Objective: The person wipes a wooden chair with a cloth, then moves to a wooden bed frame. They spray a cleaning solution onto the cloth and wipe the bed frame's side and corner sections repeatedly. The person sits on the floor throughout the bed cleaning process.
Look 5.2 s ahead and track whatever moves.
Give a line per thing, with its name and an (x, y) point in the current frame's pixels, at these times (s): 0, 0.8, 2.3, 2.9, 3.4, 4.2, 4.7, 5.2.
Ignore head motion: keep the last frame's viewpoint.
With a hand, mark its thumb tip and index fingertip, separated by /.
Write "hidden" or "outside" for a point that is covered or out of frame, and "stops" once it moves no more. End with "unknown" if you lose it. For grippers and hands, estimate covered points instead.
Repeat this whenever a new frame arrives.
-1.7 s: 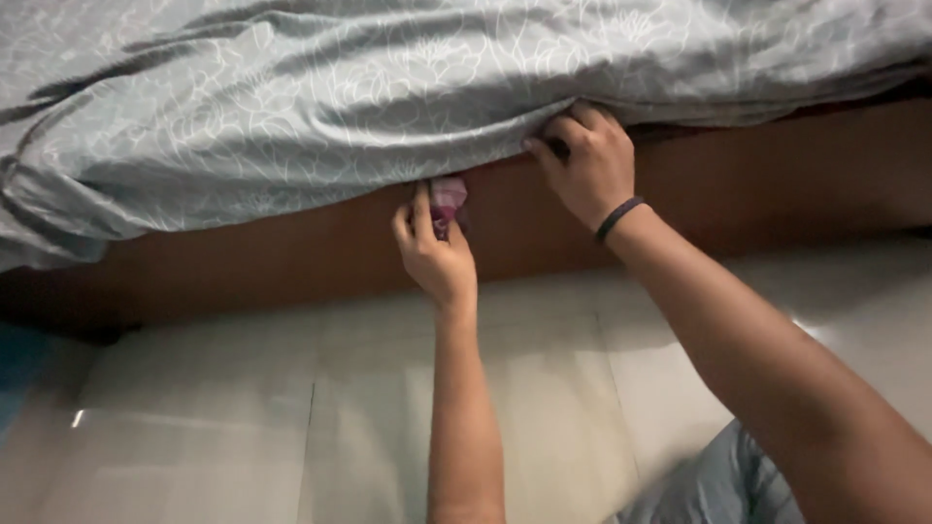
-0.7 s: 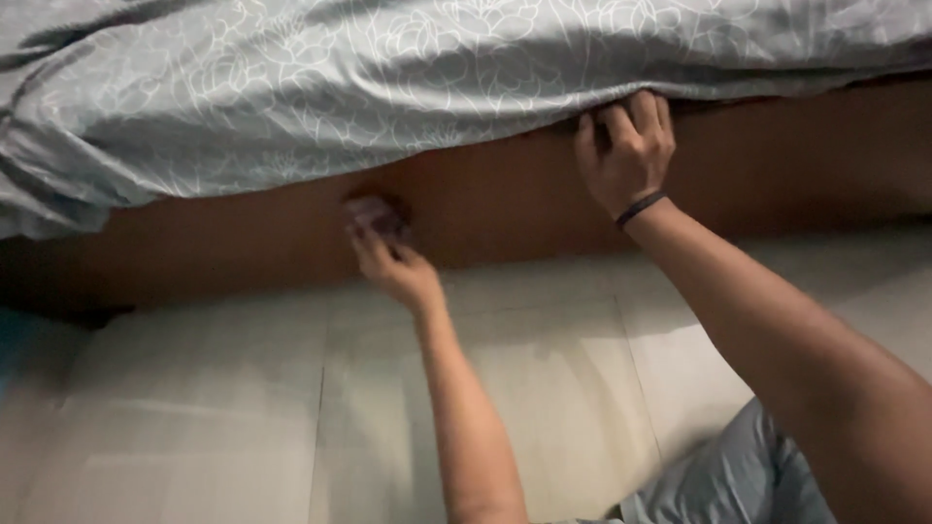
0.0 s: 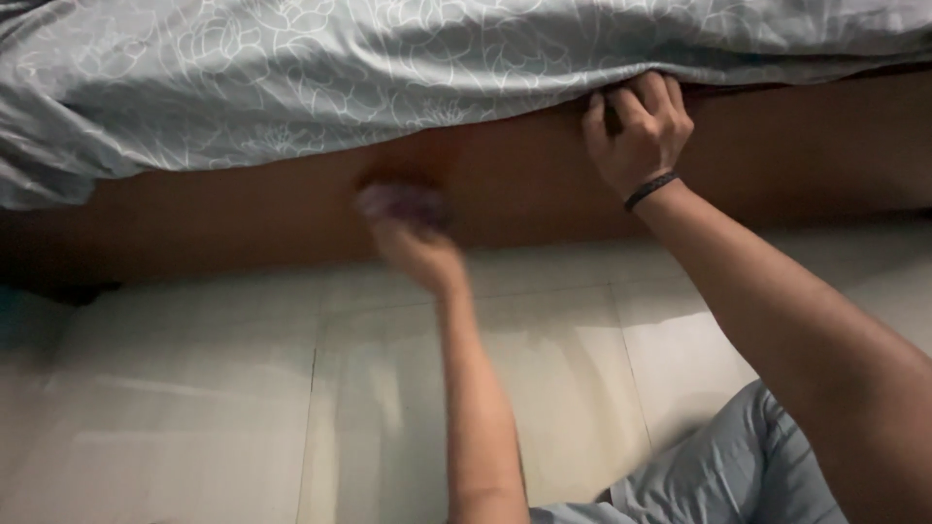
purple checked cloth: (402, 205) (433, 210) (564, 212) (451, 217) (594, 219) (507, 236) (536, 254) (531, 315)
left hand: (409, 221)/(408, 207) (420, 216)/(436, 200) (594, 228)/(571, 196) (465, 208)/(451, 204) (590, 225)/(586, 213) (493, 224)/(493, 224) (496, 225)/(490, 211) (483, 266)/(484, 248)
right hand: (599, 101)/(610, 102) (618, 90)/(624, 92) (635, 83)/(642, 81) (643, 80)/(648, 72) (653, 86)/(657, 76) (661, 83)/(662, 73) (522, 127)/(534, 98) (558, 322)/(548, 298)

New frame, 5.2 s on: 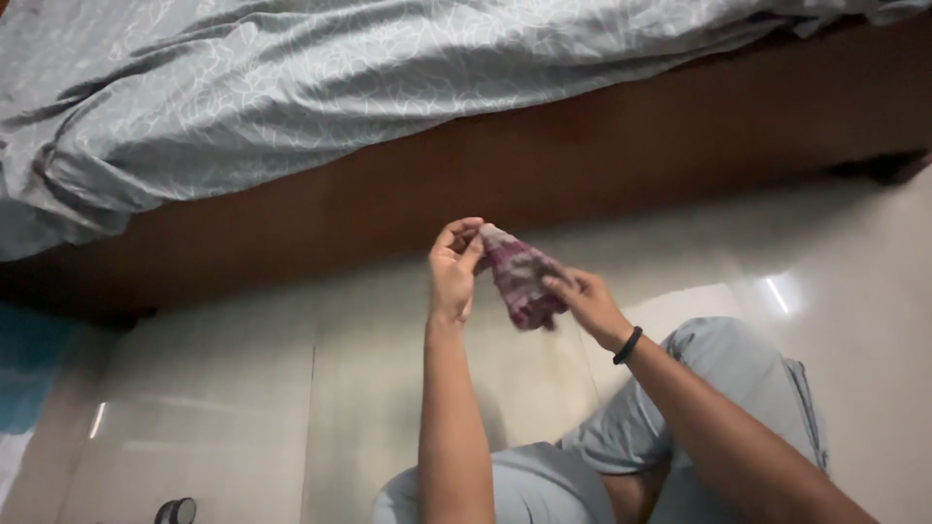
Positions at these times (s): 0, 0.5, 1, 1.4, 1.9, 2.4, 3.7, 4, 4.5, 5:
purple checked cloth: (523, 278) (559, 290) (605, 241) (705, 140) (591, 178) (805, 107) (651, 168) (630, 166) (528, 209) (539, 208)
left hand: (479, 239)/(479, 225) (531, 282)/(522, 266) (498, 272)/(489, 256) (486, 266)/(478, 251) (476, 264)/(468, 254) (470, 271)/(464, 262) (508, 243)/(491, 220) (509, 241)/(493, 220) (523, 237)/(507, 220) (542, 231)/(534, 205)
right hand: (545, 282)/(536, 267) (583, 260)/(550, 264) (604, 231)/(610, 221) (703, 132)/(734, 118) (585, 186)/(608, 162) (812, 92)/(832, 84) (653, 163)/(666, 156) (624, 164)/(642, 155) (526, 208)/(535, 201) (560, 226)/(548, 201)

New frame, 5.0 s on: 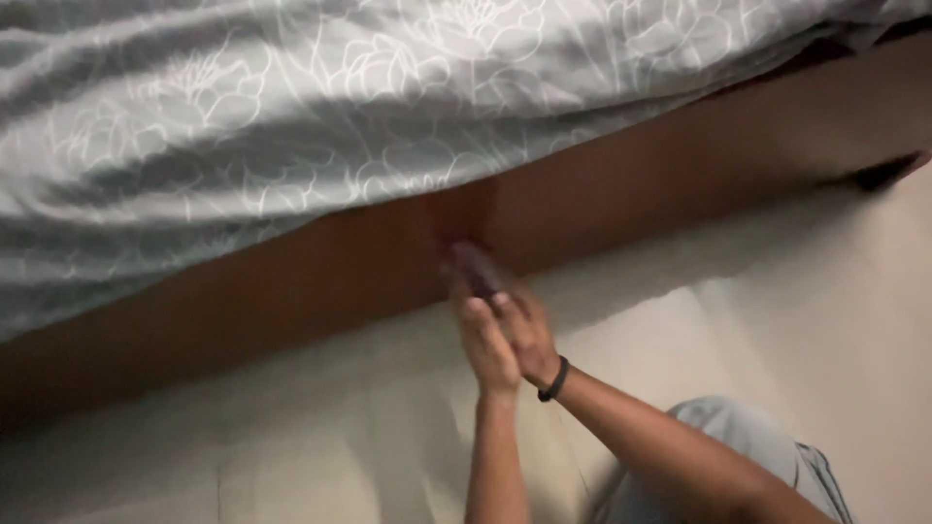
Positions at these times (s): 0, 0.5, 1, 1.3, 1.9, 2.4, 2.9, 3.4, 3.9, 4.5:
purple checked cloth: (473, 271) (466, 261) (517, 240) (413, 282) (491, 258) (447, 230) (294, 264) (412, 251) (625, 195) (699, 177)
left hand: (478, 308)/(468, 260) (450, 276)/(471, 250) (517, 255)/(501, 235) (398, 283)/(409, 265) (484, 257)/(476, 236) (449, 234)/(428, 208) (300, 275)/(273, 257) (422, 261)/(398, 241) (623, 225)/(608, 192) (591, 249)/(578, 217)
right hand: (502, 296)/(484, 260) (482, 271)/(473, 256) (534, 250)/(520, 235) (432, 282)/(426, 277) (512, 255)/(494, 253) (470, 242)/(454, 215) (341, 278)/(325, 261) (447, 252)/(432, 248) (632, 214)/(629, 190) (715, 177)/(736, 153)

